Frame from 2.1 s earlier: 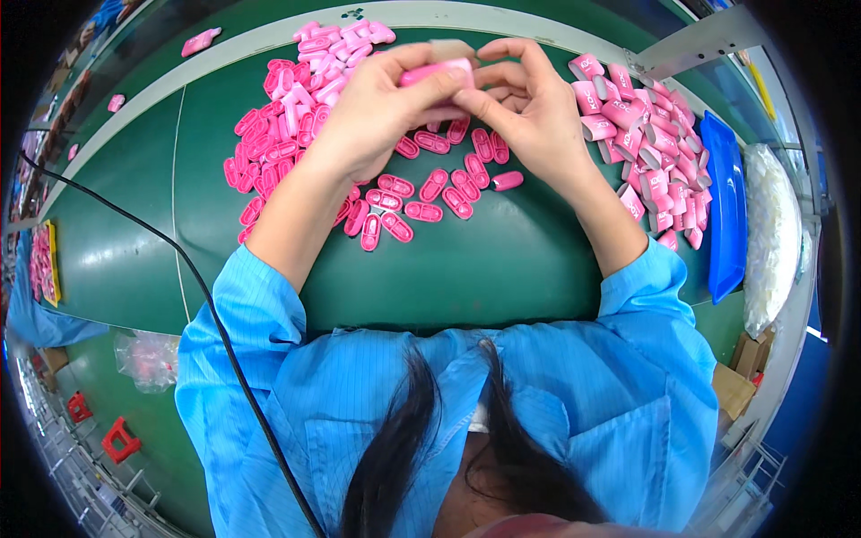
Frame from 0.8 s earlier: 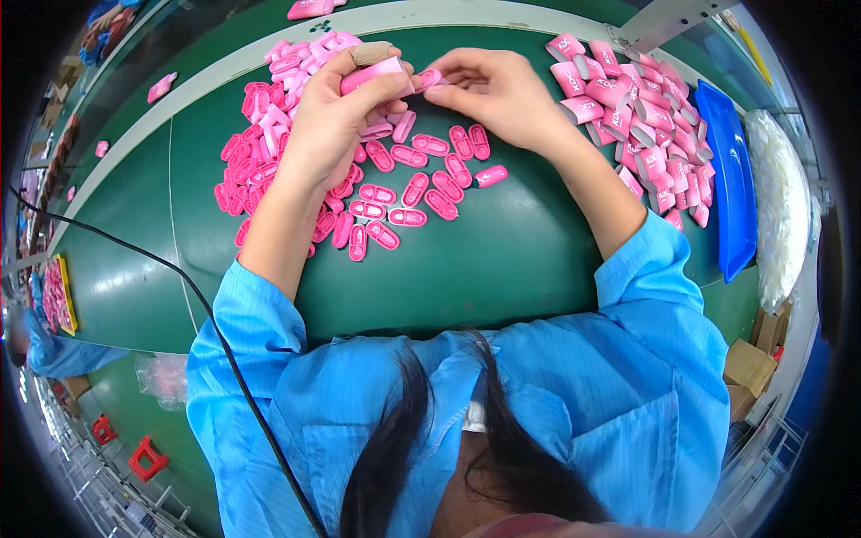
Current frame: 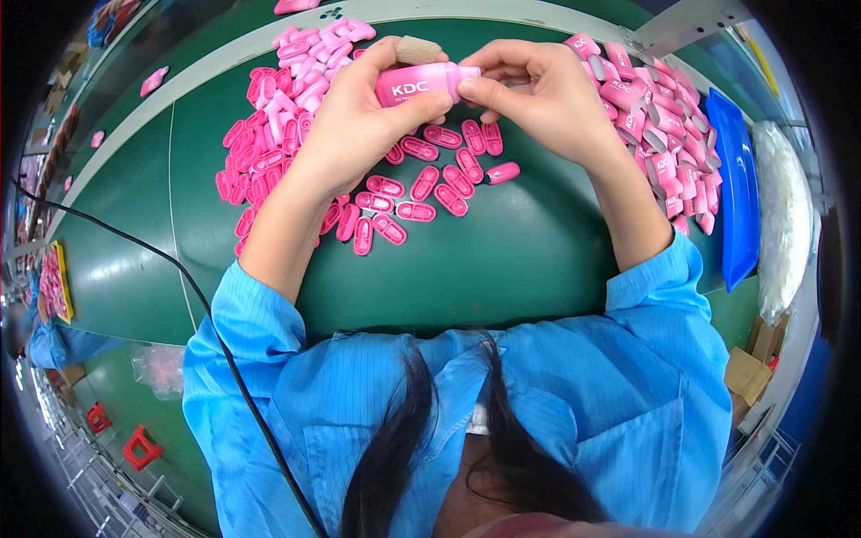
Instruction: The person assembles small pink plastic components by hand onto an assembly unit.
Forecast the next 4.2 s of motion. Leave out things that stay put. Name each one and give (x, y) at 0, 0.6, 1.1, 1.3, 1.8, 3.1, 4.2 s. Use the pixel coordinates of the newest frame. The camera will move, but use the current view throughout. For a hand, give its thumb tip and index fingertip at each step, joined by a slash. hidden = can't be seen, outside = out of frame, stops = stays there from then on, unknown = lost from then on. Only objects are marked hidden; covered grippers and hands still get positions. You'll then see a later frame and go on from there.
pink KDC bottle body: (412, 86) (393, 99) (369, 85) (407, 32) outside stops
light pink nozzle top: (461, 79) (457, 94) (457, 72) (464, 36) hidden hidden hidden
pink KDC bottle body: hidden hidden hidden hidden (577, 49) (484, 53) (420, 84)
dark pink oval base cap: hidden hidden hidden hidden (455, 116) (439, 68) (388, 92)
left hand: (447, 94)/(439, 60) (448, 113)/(443, 82) (444, 100)/(428, 49) (412, 73)/(388, 17) (453, 128)/(454, 103) (449, 80)/(442, 47) (419, 103)/(405, 49)
right hand: (465, 83)/(461, 75) (453, 105)/(464, 101) (454, 85)/(463, 82) (472, 35)/(478, 47) (576, 45)/(581, 33) (492, 52)/(484, 27) (429, 92)/(429, 67)

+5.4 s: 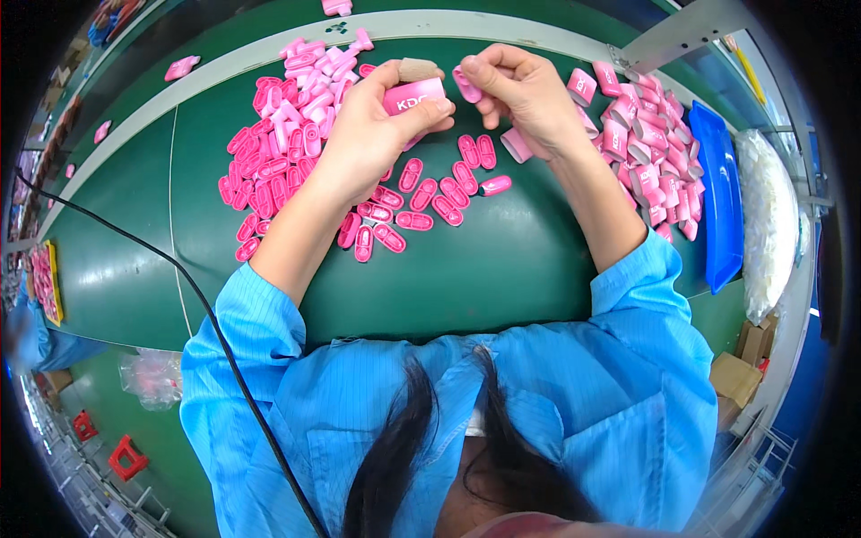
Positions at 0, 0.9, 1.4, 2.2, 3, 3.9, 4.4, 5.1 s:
pink KDC bottle body: (414, 100) (419, 101) (445, 103) (409, 119) (401, 136) (439, 12) (440, 6) outside
light pink nozzle top: (467, 83) (456, 98) (470, 99) (452, 118) (450, 129) (473, 13) hidden hidden
pink KDC bottle body: hidden hidden hidden hidden hidden (519, 150) (519, 150) (511, 120)
dark pink oval base cap: hidden hidden hidden hidden hidden hidden (401, 157) (441, 75)
left hand: (445, 102)/(436, 77) (446, 108)/(440, 84) (460, 109)/(452, 86) (439, 118)/(440, 101) (436, 147)/(436, 107) (390, 122)/(379, 85) (403, 173)/(407, 140) (450, 87)/(450, 74)
right hand: (460, 64)/(464, 80) (462, 98)/(456, 94) (474, 104)/(472, 94) (449, 122)/(461, 125) (441, 142)/(455, 137) (474, 16)/(476, 30) (445, 99)/(453, 92) (526, 130)/(505, 98)

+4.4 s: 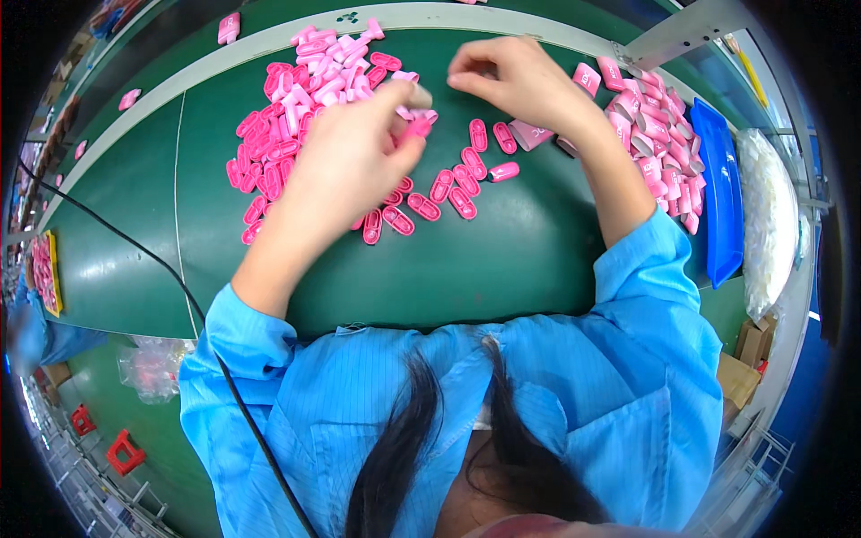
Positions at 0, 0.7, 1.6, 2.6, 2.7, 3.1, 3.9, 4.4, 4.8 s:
pink KDC bottle body: outside (254, 18) stops
pink KDC bottle body: (530, 133) (520, 103) (547, 124) (478, 63) (477, 65) (455, 65) (395, 57) (448, 86) (435, 93)
dark pink oval base cap: (417, 129) (456, 56) (473, 74) (446, 59) (444, 62) (423, 63) hidden hidden hidden
light pink nozzle top: hidden hidden hidden (431, 110) (431, 110) (434, 113) (440, 121) (483, 88) (472, 92)
left hand: (419, 143)/(423, 114) (465, 65)/(463, 56) (468, 80)/(463, 62) (453, 69)/(440, 48) (453, 74)/(438, 50) (447, 70)/(443, 39) (428, 54)/(421, 37) (481, 96)/(473, 69) (470, 106)/(460, 76)
right hand: (458, 79)/(465, 74) (533, 113)/(513, 82) (551, 133)/(549, 112) (483, 71)/(478, 49) (479, 76)/(476, 52) (463, 76)/(457, 52) (451, 121)/(452, 111) (494, 85)/(487, 76) (479, 92)/(474, 83)

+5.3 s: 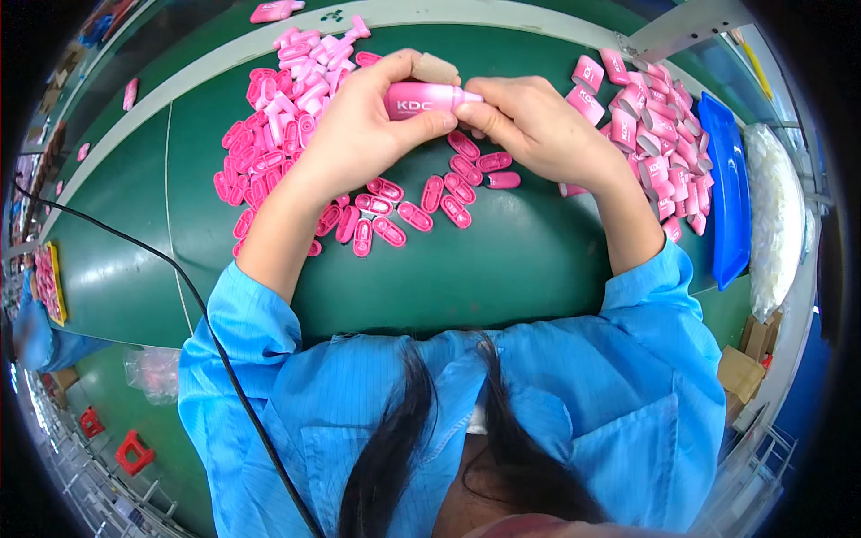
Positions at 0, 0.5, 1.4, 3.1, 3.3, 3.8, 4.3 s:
pink KDC bottle body: (420, 101) (425, 108) (406, 110) outside stops
light pink nozzle top: (464, 101) (468, 106) (446, 104) outside stops
pink KDC bottle body: (572, 188) (572, 188) (572, 188) (572, 188) (572, 172) (458, 83) (471, 69)
left hand: (454, 122)/(451, 85) (457, 98)/(460, 84) (421, 85)/(434, 79) (553, 34)/(563, 17) (558, 96)/(567, 83) (393, 265)/(396, 215) (419, 175)/(417, 163)
right hand: (460, 111)/(470, 109) (465, 109)/(469, 127) (440, 108)/(450, 134) (642, 189)/(645, 172) (612, 209)/(618, 180) (467, 118)/(478, 89) (455, 94)/(453, 58)

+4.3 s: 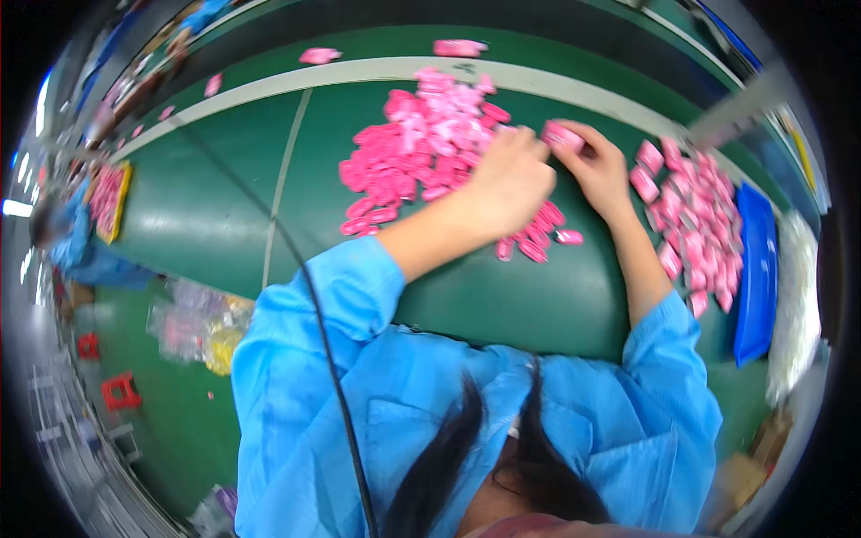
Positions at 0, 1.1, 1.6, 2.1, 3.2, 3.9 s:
pink KDC bottle body: (564, 137) (549, 128) (526, 169) (491, 156) stops
dark pink oval base cap: hidden (521, 135) (521, 172) (520, 221) hidden (516, 213)
left hand: (533, 189)/(533, 181) (524, 144)/(532, 124) (504, 182)/(527, 157) (506, 251)/(544, 209) (508, 262)/(540, 242) (516, 230)/(556, 191)
right hand: (559, 147)/(560, 126) (536, 142)/(533, 121) (553, 150)/(547, 120) (561, 169)/(553, 145) (500, 252)/(483, 193) (563, 164)/(553, 154)

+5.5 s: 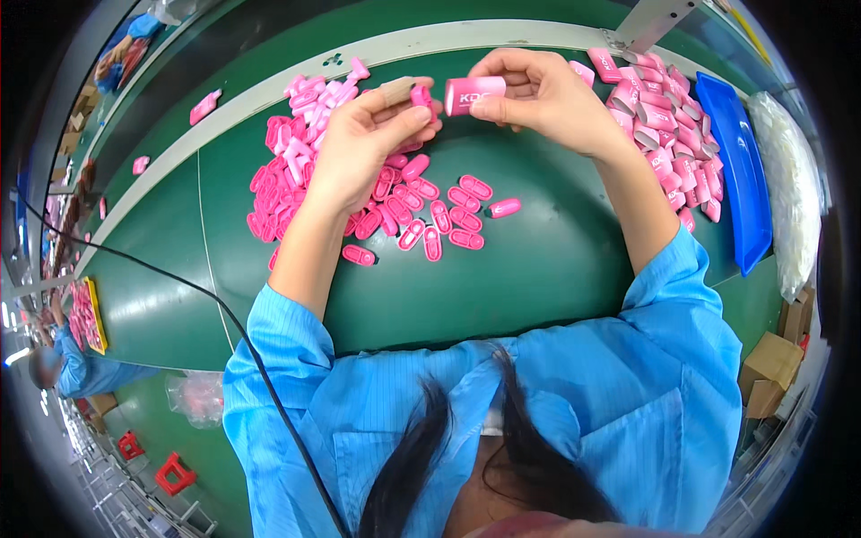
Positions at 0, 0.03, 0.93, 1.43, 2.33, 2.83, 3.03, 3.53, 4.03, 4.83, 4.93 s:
pink KDC bottle body: (475, 95) (478, 90) (447, 122) (465, 124) (303, 99) (409, 130) (412, 123) (387, 149) (406, 158) (385, 156) (381, 154)
dark pink oval base cap: (421, 98) (423, 95) (425, 120) (431, 129) hidden hidden hidden hidden hidden hidden hidden
light pink nozzle top: hidden hidden hidden hidden hidden (452, 90) (448, 107) (436, 131) (452, 149) (433, 137) (430, 129)
left hand: (426, 109)/(428, 88) (426, 108)/(428, 88) (432, 132)/(424, 107) (455, 127)/(453, 103) (308, 91)/(315, 72) (438, 126)/(434, 98) (437, 118)/(431, 93) (427, 149)/(417, 122) (444, 166)/(441, 137) (414, 140)/(420, 121) (416, 139)/(406, 105)
right hand: (477, 110)/(476, 95) (476, 108)/(474, 94) (458, 127)/(455, 109) (466, 141)/(465, 119) (363, 83)/(356, 74) (454, 100)/(448, 85) (452, 108)/(447, 96) (436, 134)/(435, 122) (446, 159)/(459, 156) (430, 149)/(437, 152) (429, 137)/(433, 135)

